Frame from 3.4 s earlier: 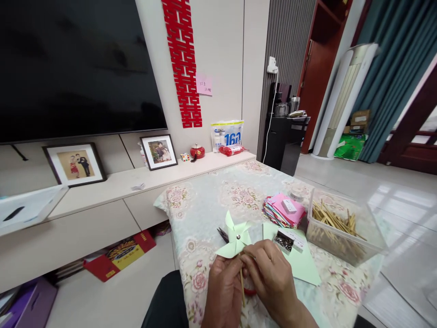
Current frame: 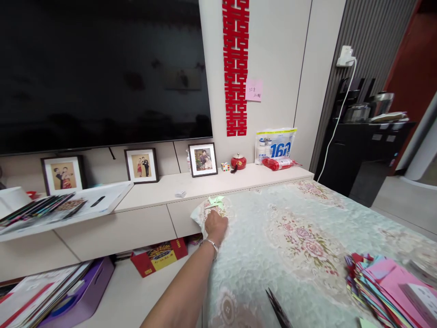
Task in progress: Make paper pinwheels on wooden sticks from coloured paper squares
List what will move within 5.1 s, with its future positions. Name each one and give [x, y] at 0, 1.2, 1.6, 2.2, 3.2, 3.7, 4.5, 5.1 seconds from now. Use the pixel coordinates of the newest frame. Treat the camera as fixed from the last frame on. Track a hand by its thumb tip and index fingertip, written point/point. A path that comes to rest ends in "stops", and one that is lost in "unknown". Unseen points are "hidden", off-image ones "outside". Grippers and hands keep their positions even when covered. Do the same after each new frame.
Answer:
pink paper square: [407, 293] [407, 293] [407, 293] [407, 293] [407, 293] [395, 273] [376, 271] outside
small closed white box: [423, 299] [423, 299] [423, 299] hidden hidden [411, 288] [390, 287] outside
left hand: [224, 216]/[218, 212] [248, 248]/[246, 237] [354, 316]/[360, 307] outside outside [377, 300]/[380, 279] [360, 277]/[356, 262] outside

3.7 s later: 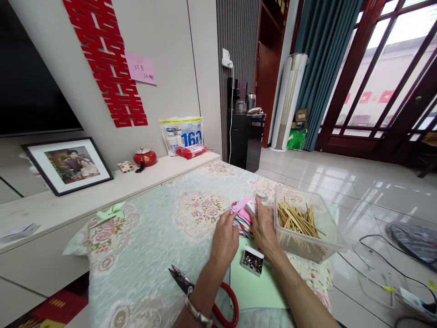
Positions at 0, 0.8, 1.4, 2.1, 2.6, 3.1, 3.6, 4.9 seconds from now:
pink paper square: [241, 205] [236, 208] [239, 221] [239, 221] [239, 220] [238, 220] [237, 220] [234, 215]
small closed white box: [251, 209] [245, 213] [256, 220] hidden hidden hidden hidden hidden
left hand: [234, 225]/[237, 213] [232, 217]/[232, 208] [234, 264]/[240, 238] [241, 269]/[252, 243] [226, 260]/[235, 241] [227, 262]/[235, 242] [228, 262]/[235, 243] [231, 257]/[234, 242]
right hand: [254, 212]/[254, 199] [249, 219]/[249, 202] [264, 227]/[251, 210] [277, 255]/[264, 249] [250, 232]/[243, 226] [248, 234]/[241, 223] [247, 233]/[240, 221] [250, 218]/[241, 217]

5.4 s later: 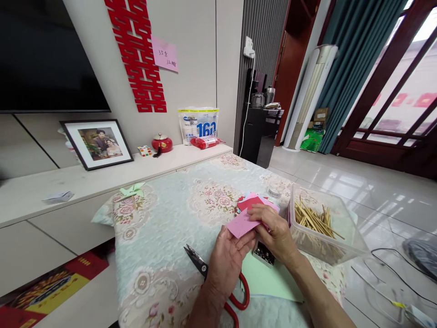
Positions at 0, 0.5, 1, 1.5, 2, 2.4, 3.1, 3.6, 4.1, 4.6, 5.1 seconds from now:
pink paper square: [242, 224] [236, 226] [237, 228] [231, 234] [234, 234] [234, 239] [235, 246] [236, 256] [232, 251] [223, 270] [216, 283]
left hand: [228, 224]/[242, 220] [238, 230]/[234, 216] [240, 230]/[236, 215] [241, 231]/[240, 226] [240, 234]/[231, 220] [243, 233]/[240, 233] [239, 232]/[237, 226] [244, 236]/[247, 224] [206, 223]/[232, 219] [230, 257]/[226, 256] [215, 271]/[213, 267]
right hand: [259, 221]/[249, 221] [260, 219]/[250, 207] [247, 229]/[244, 217] [244, 229]/[244, 231] [247, 231]/[249, 239] [245, 234]/[245, 240] [241, 242]/[241, 240] [241, 250]/[239, 250] [243, 244]/[246, 249] [230, 263]/[230, 248] [226, 282]/[217, 260]

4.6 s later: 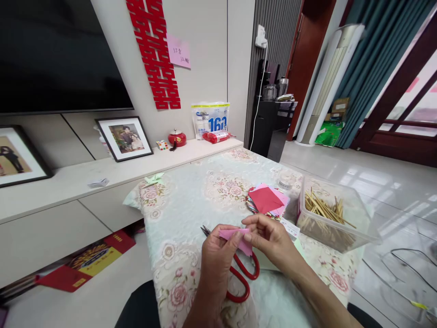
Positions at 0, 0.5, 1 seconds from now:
pink paper square: [237, 239] [231, 245] [230, 255]
left hand: [243, 231]/[239, 232] [230, 240]/[228, 239] [224, 246]/[221, 246]
right hand: [243, 235]/[242, 225] [239, 251]/[232, 233] [243, 253]/[230, 241]

